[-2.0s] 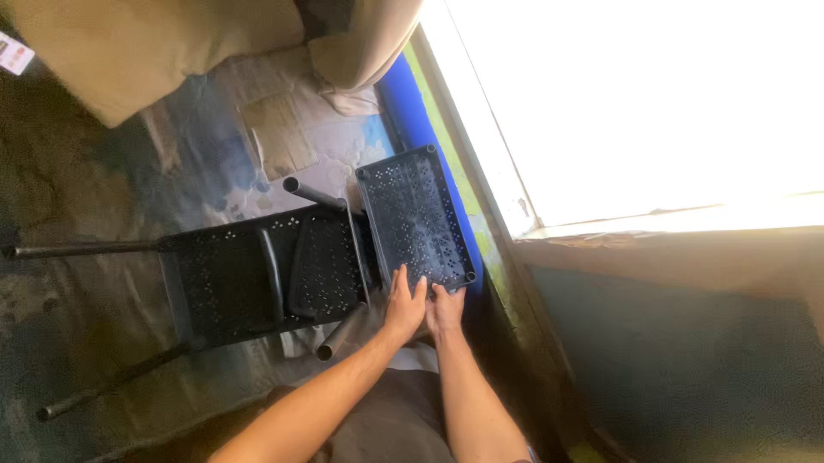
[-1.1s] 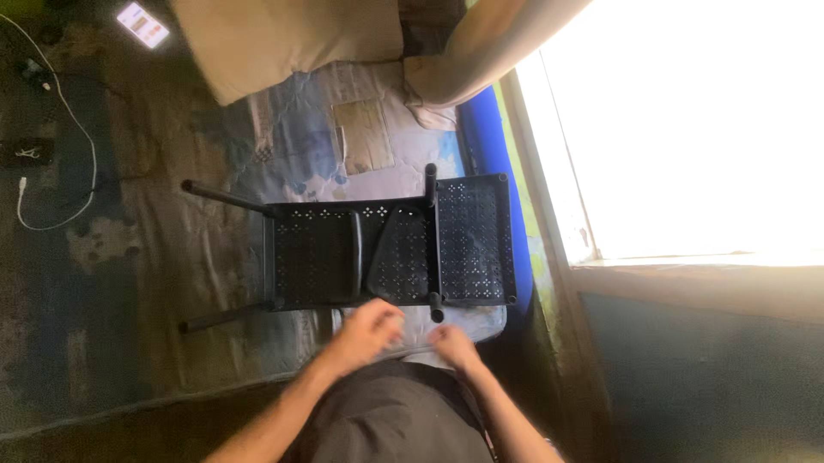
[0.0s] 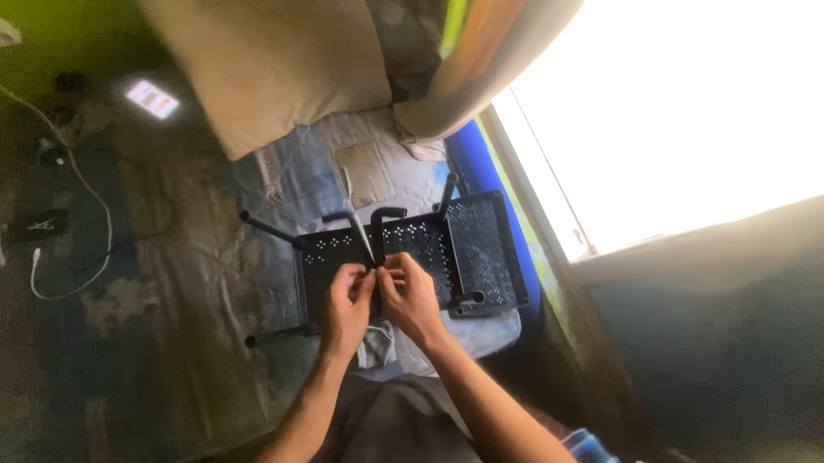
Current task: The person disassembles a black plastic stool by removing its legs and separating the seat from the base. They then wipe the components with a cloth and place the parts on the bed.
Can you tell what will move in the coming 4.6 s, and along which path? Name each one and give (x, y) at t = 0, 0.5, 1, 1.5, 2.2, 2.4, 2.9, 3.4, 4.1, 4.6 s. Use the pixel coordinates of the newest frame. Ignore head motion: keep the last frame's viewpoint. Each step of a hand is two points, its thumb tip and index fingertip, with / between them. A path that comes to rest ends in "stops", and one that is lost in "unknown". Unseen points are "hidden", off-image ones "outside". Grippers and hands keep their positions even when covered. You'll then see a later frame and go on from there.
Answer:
black perforated stool seat: (373, 274) (373, 274) (373, 274) (373, 274) (423, 256) (428, 258) (430, 258) (452, 263) (435, 277) (433, 275)
pair of bent black handles: (369, 242) (682, 235) (533, 232) (496, 239) (561, 237) stops
black tubular leg: (469, 301) (469, 301) (469, 301) (469, 301) (516, 310) (520, 315) (512, 318) (550, 225) hidden hidden
black tubular leg: (447, 195) (447, 195) (447, 195) (447, 195) (447, 195) (447, 195) (447, 195) (447, 195) (481, 200) (477, 199)
left hand: (373, 274)/(369, 269) (616, 306)/(625, 253) (551, 310)/(524, 281) (532, 308)/(518, 304) (533, 286)/(531, 270) (530, 293)/(534, 274) (528, 304)/(533, 278) (521, 254)/(495, 218) (514, 242)/(485, 203) (512, 246)/(485, 201)
right hand: (379, 270)/(383, 264) (637, 269)/(666, 247) (519, 253)/(533, 244) (503, 255)/(503, 249) (520, 287)/(522, 281) (521, 277)/(525, 296) (513, 301)/(522, 302) (554, 201)/(568, 177) (505, 172)/(509, 186) (497, 171)/(503, 186)

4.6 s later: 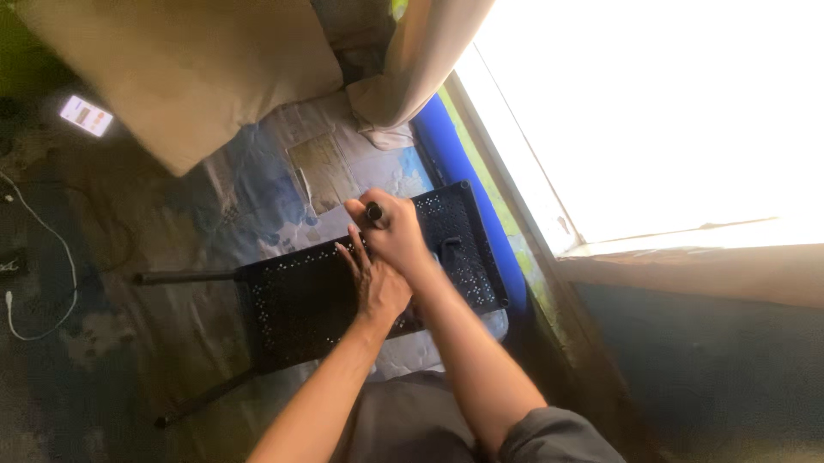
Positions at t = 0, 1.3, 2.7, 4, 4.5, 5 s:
black perforated stool seat: (327, 302) (341, 298) (328, 296) (328, 296) (343, 308) (329, 319)
black tubular leg: hidden hidden (464, 261) (457, 346) stops
black tubular leg: (377, 217) (383, 212) (469, 241) (442, 345) stops
black tubular leg: (207, 396) (207, 396) (207, 396) (207, 396) (205, 397) (242, 401)
left hand: (417, 263)/(381, 220) (420, 264)/(389, 232) (436, 273)/(424, 244) (330, 382)/(346, 380) (310, 365)/(327, 364) (308, 364)/(323, 361)
right hand: (345, 201)/(362, 213) (355, 204)/(380, 223) (458, 216)/(466, 214) (475, 285)/(490, 266) (225, 404)/(221, 376) (234, 388)/(268, 398)

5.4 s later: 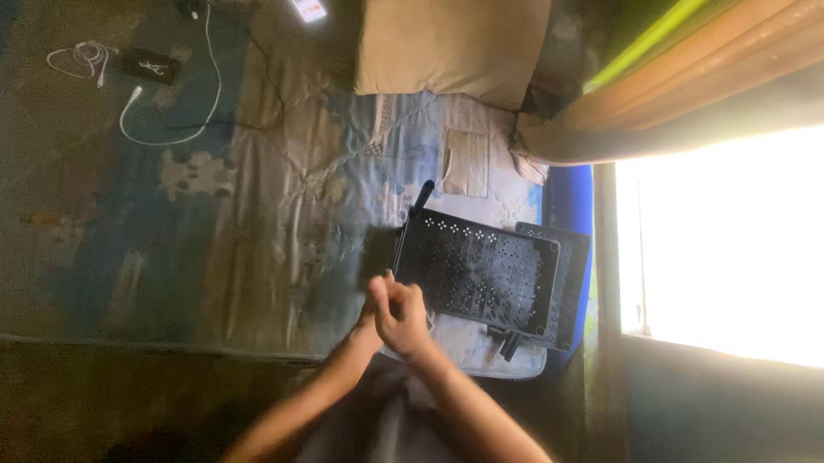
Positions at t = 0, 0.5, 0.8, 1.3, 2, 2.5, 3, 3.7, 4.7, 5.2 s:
black perforated stool seat: (476, 271) (488, 267) (486, 261) (487, 260) (481, 267) (488, 264) (490, 262) (482, 264) (467, 245) (467, 245)
black tubular leg: (397, 306) (460, 222) hidden hidden hidden hidden hidden hidden (576, 251) (557, 300)
black tubular leg: (421, 198) (421, 198) (438, 178) (444, 176) (446, 182) (439, 183) (448, 175) (441, 172) (599, 242) (564, 290)
left hand: (389, 278)/(402, 288) (427, 260)/(392, 231) (445, 267)/(421, 232) (445, 266)/(423, 227) (441, 273)/(418, 219) (430, 260)/(412, 240) (444, 254)/(417, 241) (435, 256)/(406, 239) (448, 224)/(432, 195) (542, 356)/(540, 338)
right hand: (362, 285)/(363, 293) (453, 200)/(474, 180) (431, 154)/(432, 149) (443, 152)/(434, 165) (436, 155)/(440, 194) (438, 151)/(431, 188) (437, 152)/(439, 176) (423, 151)/(425, 167) (629, 193)/(629, 186) (559, 254)/(566, 260)

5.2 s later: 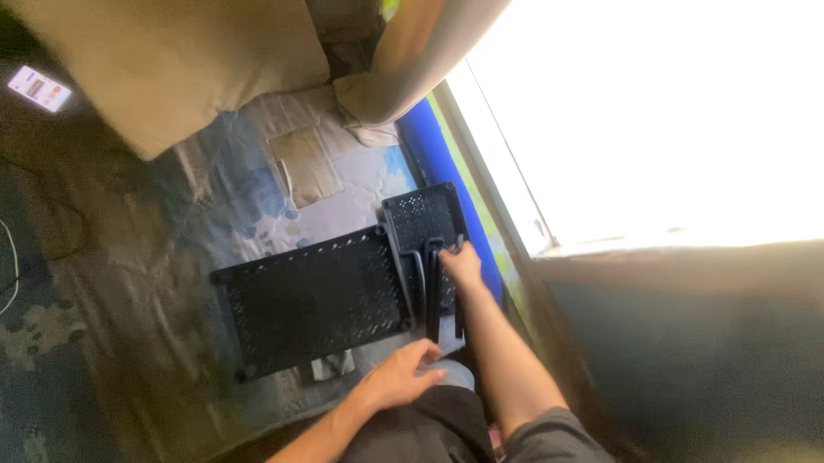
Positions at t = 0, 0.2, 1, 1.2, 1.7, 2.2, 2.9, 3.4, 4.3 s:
black perforated stool seat: (313, 304) (313, 304) (313, 304) (313, 304) (343, 306) (334, 319) (338, 325) (328, 333) (354, 315)
black tubular leg: (458, 283) (448, 263) hidden hidden hidden hidden hidden hidden hidden
left hand: (442, 374)/(439, 354) (468, 346)/(462, 338) (495, 277)/(494, 280) (495, 292)/(498, 296) (426, 322)/(443, 327) (416, 313)/(430, 310) (417, 334)/(427, 323) (427, 343)/(432, 328) (428, 330)/(443, 338)
right hand: (442, 250)/(454, 250) (438, 272)/(459, 265) (452, 231)/(464, 211) (461, 232)/(471, 213) (432, 288)/(435, 298) (418, 312)/(425, 321) (422, 317)/(431, 319) (417, 314)/(426, 319) (441, 316)/(437, 325)

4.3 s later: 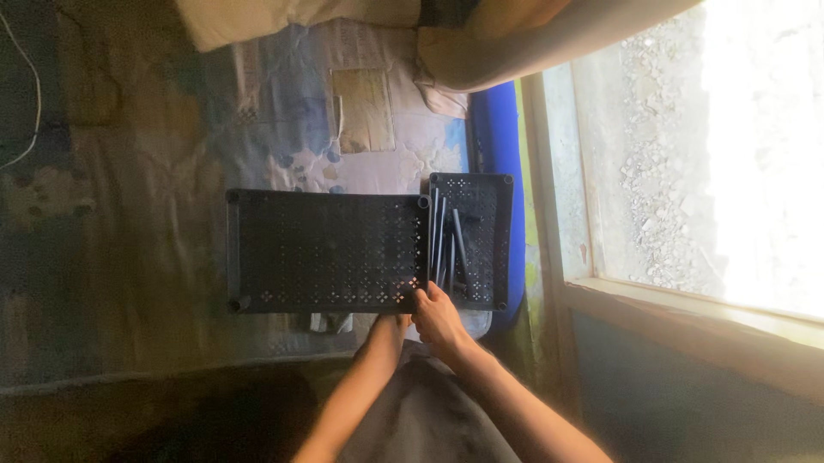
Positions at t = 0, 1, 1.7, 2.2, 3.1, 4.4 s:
black perforated stool seat: (328, 252) (339, 243) (335, 237) (350, 232) (345, 252) (339, 256)
left hand: (400, 296)/(411, 309) (398, 310)/(415, 308) (405, 301)/(414, 311) (338, 275)/(357, 284) (248, 312)/(267, 294) (237, 326)/(251, 298)
right hand: (418, 290)/(411, 296) (416, 292)/(407, 298) (415, 290)/(407, 296) (437, 282)/(441, 287) (288, 307)/(291, 293) (292, 302)/(295, 289)

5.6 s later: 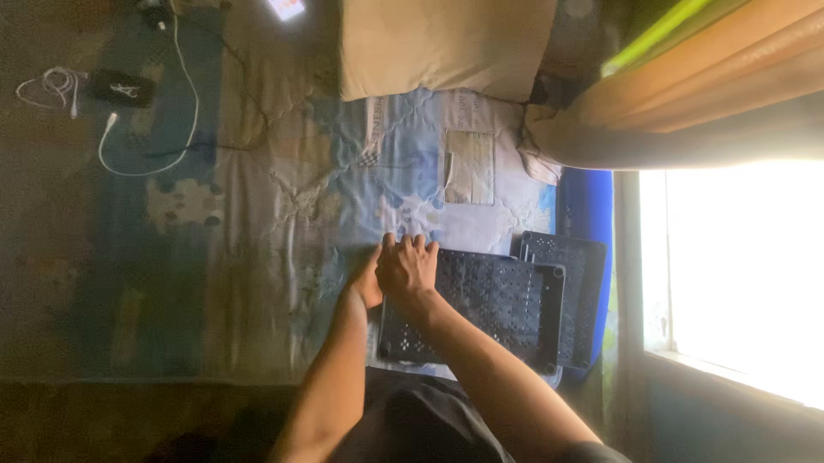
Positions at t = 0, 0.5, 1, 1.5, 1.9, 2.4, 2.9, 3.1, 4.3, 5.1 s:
black perforated stool seat: (472, 311) (472, 314) (472, 313) (470, 314) (469, 312) (456, 297) (444, 275) (440, 295) (375, 305) (365, 298)
left hand: (382, 246)/(403, 253) (395, 248)/(397, 242) (395, 253)/(395, 248) (397, 255)/(394, 245) (397, 253)/(395, 242) (382, 224)/(387, 228) (342, 192)/(325, 184) (456, 197)/(436, 206) (479, 243)/(472, 255) (455, 228)/(453, 243)
right hand: (386, 264)/(393, 245) (381, 271)/(386, 257) (382, 266)/(387, 247) (386, 266)/(390, 252) (384, 270)/(391, 241) (362, 261)/(369, 240) (522, 228)/(532, 224) (514, 265)/(522, 245) (496, 260)/(492, 260) (485, 280)/(481, 281)

